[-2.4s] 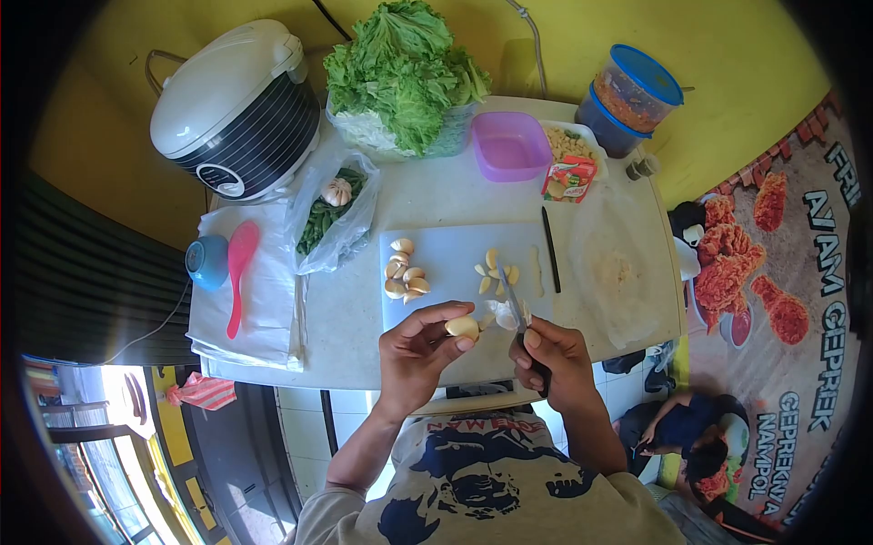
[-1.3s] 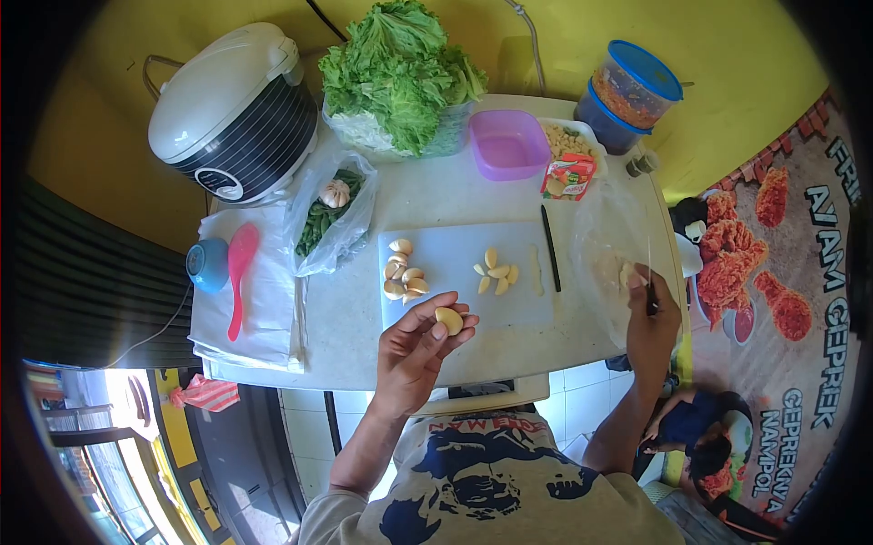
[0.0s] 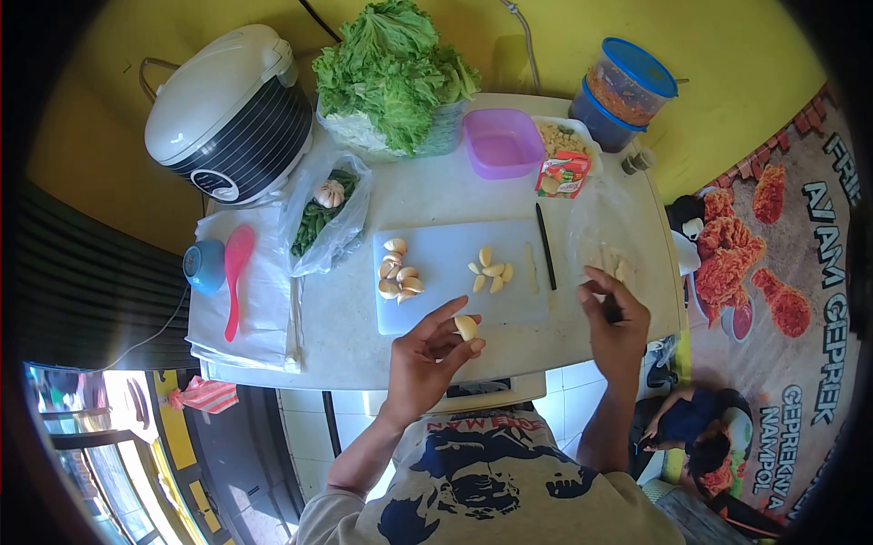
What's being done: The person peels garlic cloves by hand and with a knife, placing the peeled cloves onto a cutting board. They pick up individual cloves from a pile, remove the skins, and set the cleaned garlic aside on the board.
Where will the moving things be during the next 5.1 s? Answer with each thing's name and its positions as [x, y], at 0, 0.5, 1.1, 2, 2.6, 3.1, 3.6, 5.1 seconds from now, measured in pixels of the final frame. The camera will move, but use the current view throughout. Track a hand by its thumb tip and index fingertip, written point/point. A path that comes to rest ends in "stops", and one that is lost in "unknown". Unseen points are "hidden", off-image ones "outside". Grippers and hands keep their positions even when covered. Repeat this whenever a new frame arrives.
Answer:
black-handled knife: [607, 293] [478, 325] [500, 236] [601, 272] [643, 271] [553, 288] [496, 315] [473, 353]
garlic clove: [467, 327] [467, 336] [496, 253] stops
garlic clove: [387, 289] [387, 289] hidden hidden [389, 300] [395, 312] [458, 327] [457, 334]
left hand: [477, 342]/[471, 306] [472, 353]/[464, 322] [453, 285]/[451, 273] [412, 308]/[411, 290] [394, 311]/[387, 290] [387, 310]/[399, 301] [454, 336]/[457, 308] [457, 348]/[462, 312]
right hand: [587, 292]/[590, 274] [474, 348]/[481, 329] [503, 253]/[509, 245] [597, 286]/[600, 284] [631, 281]/[639, 280] [550, 309]/[558, 291] [479, 333]/[484, 312] [487, 367]/[477, 326]

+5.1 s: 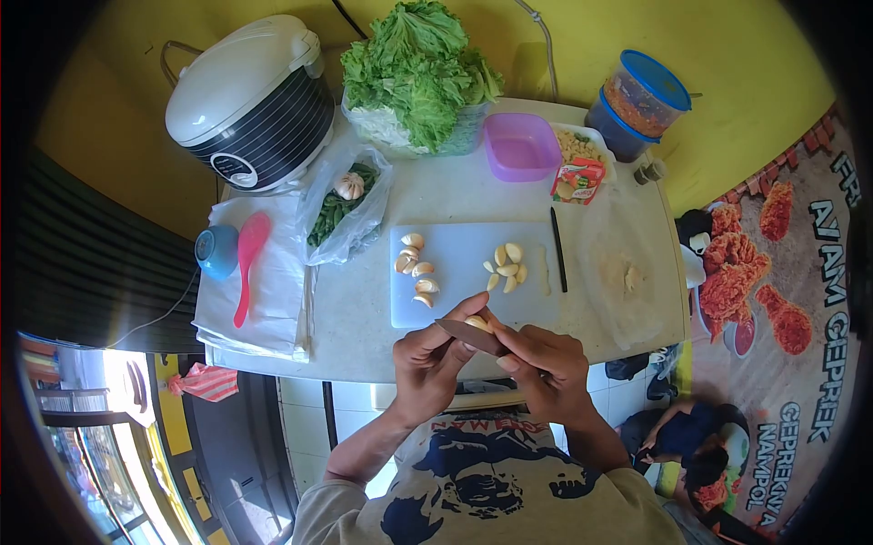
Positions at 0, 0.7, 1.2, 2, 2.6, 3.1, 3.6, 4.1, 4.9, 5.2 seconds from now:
black-handled knife: [491, 345] [501, 343] [500, 324] [519, 309] [653, 274] [571, 314] [481, 334] [488, 326] [649, 270] [644, 281]
garlic clove: [477, 324] [478, 325] [484, 322] [467, 308] [456, 306] [472, 311] [471, 317] [469, 322] [455, 321] [465, 318]
left hand: [474, 341]/[481, 304] [477, 341]/[482, 294] [487, 335]/[481, 304] [451, 312]/[472, 295] [436, 310]/[460, 294] [459, 319]/[472, 289] [462, 331]/[470, 299] [460, 328]/[469, 295] [450, 327]/[455, 303] [463, 327]/[461, 292]
right hand: [503, 360]/[497, 318] [512, 350]/[492, 320] [517, 339]/[493, 314] [531, 320]/[511, 297] [658, 287]/[661, 271] [574, 323]/[576, 284] [499, 354]/[487, 313] [507, 342]/[484, 318] [654, 278]/[652, 256] [649, 283]/[649, 264]

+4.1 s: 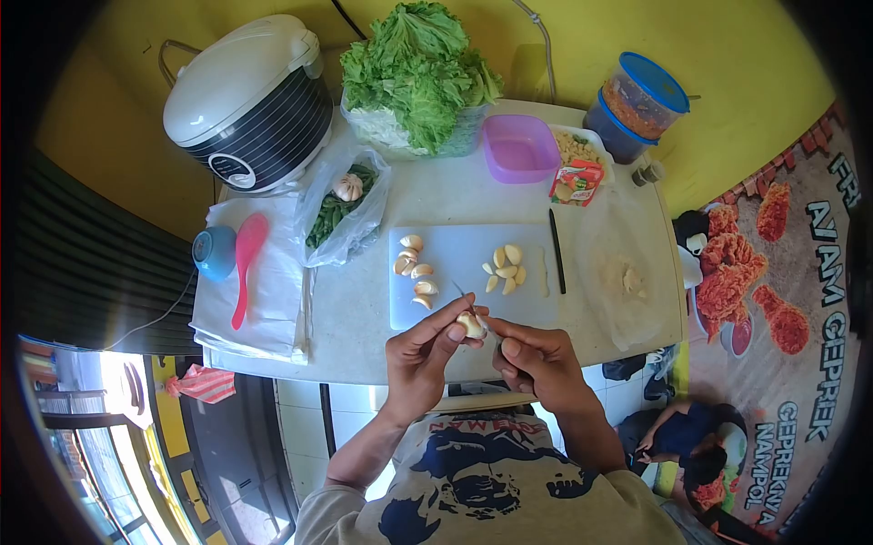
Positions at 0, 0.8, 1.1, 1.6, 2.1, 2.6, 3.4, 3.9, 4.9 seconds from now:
black-handled knife: [488, 328] [648, 272] [642, 282] [639, 281] [499, 351] [494, 356] [492, 351] [509, 348] [514, 325]
garlic clove: [469, 324] [455, 323] [466, 320] [455, 315] [473, 331] [475, 337] [480, 343] stops
left hand: [461, 330]/[469, 298] [450, 329]/[455, 305] [463, 329]/[462, 294] [462, 329]/[456, 302] [476, 349]/[470, 319] [481, 352]/[475, 322] [486, 359]/[480, 330] [491, 364]/[484, 328] [481, 360]/[479, 328]
right hand: [507, 344]/[484, 320] [652, 280]/[651, 257] [647, 284]/[648, 266] [641, 284]/[642, 270] [514, 365]/[505, 316] [506, 367]/[491, 320] [505, 360]/[489, 326] [522, 360]/[495, 336] [529, 338]/[501, 314]

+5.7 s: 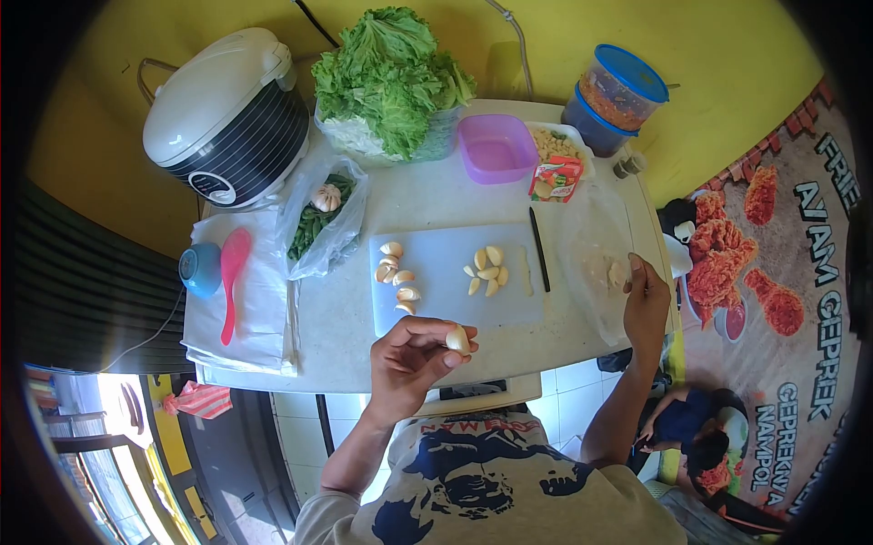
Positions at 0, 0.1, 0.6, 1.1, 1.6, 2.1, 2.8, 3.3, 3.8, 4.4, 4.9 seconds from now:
black-handled knife: [630, 262] [625, 257] [515, 336] [465, 360] [475, 353] [490, 338] [463, 357] [479, 343] [467, 356] [478, 333] [476, 353]
left hand: [457, 358]/[454, 332] [458, 354]/[453, 329] [456, 350]/[455, 315] [458, 357]/[450, 323] [456, 358]/[453, 321] [446, 356]/[451, 324] [454, 363]/[448, 331] [442, 353]/[450, 317] [442, 347]/[449, 318] [446, 345]/[457, 322] [452, 353]/[455, 324]
right hand: [635, 265]/[635, 255] [629, 269]/[629, 254] [525, 354]/[517, 310] [485, 375]/[465, 340] [492, 367]/[469, 338] [503, 349]/[478, 324] [477, 370]/[459, 336] [499, 349]/[464, 333] [473, 367]/[470, 313] [495, 350]/[468, 331] [487, 364]/[470, 326]

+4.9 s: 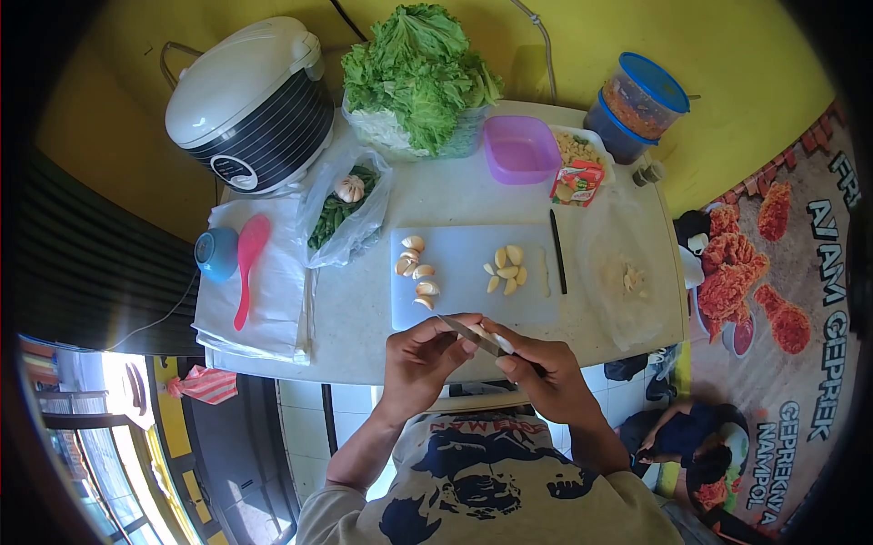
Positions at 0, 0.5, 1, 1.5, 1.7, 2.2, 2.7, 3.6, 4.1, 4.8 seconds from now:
black-handled knife: [495, 349] [501, 340] [496, 347] [489, 334] [504, 319] [642, 262] [642, 272] [657, 275] [653, 265] [545, 319]
garlic clove: [476, 334] [473, 330] [473, 324] [466, 321] [469, 315] [473, 313] [474, 316] [488, 292] stops
garlic clove: [424, 301] [424, 301] [424, 301] [424, 301] hidden hidden hidden hidden [424, 304] [469, 325]
left hand: [472, 347]/[476, 319] [472, 338]/[475, 313] [468, 336]/[464, 295] [469, 335]/[466, 299] [469, 331]/[451, 281] [472, 331]/[454, 277] [474, 328]/[472, 309] [480, 297]/[474, 274] [426, 315]/[417, 300] [469, 334]/[472, 312]
right hand: [505, 360]/[491, 322] [510, 353]/[489, 325] [504, 358]/[494, 314] [499, 347]/[482, 313] [513, 333]/[489, 308] [646, 274]/[644, 248] [652, 282]/[649, 275] [664, 284]/[661, 279] [657, 279]/[656, 262] [555, 325]/[559, 285]

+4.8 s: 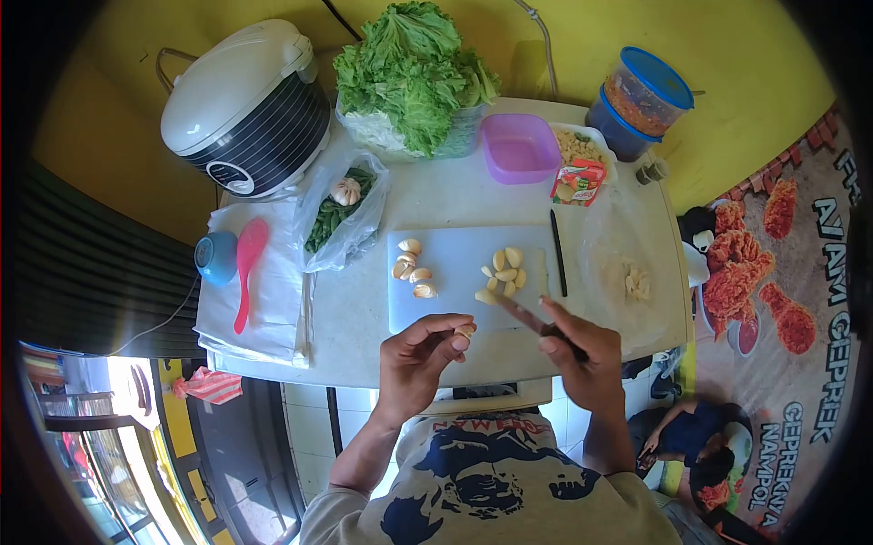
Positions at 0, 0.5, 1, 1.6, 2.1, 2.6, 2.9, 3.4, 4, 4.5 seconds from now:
black-handled knife: [540, 327] [484, 362] [486, 363] [481, 346] [477, 340] [480, 339] [496, 312] [656, 254] [539, 322] [473, 349]
garlic clove: [464, 331] [478, 340] [474, 345] [462, 337] [464, 337] [467, 338] [472, 348] [460, 328] [455, 320] [461, 333]
left hand: [463, 341]/[466, 319] [466, 354]/[484, 329] [464, 355]/[473, 330] [463, 348]/[467, 329] [461, 334]/[466, 310] [461, 347]/[472, 317] [467, 356]/[479, 319] [454, 334]/[461, 310] [447, 327]/[453, 298] [461, 349]/[463, 318]
right hand: [551, 333]/[555, 292] [502, 373]/[490, 332] [501, 374]/[487, 341] [495, 361]/[482, 325] [492, 355]/[481, 319] [496, 356]/[477, 329] [510, 337]/[497, 308] [657, 269]/[660, 254] [544, 336]/[545, 292] [487, 366]/[473, 331]

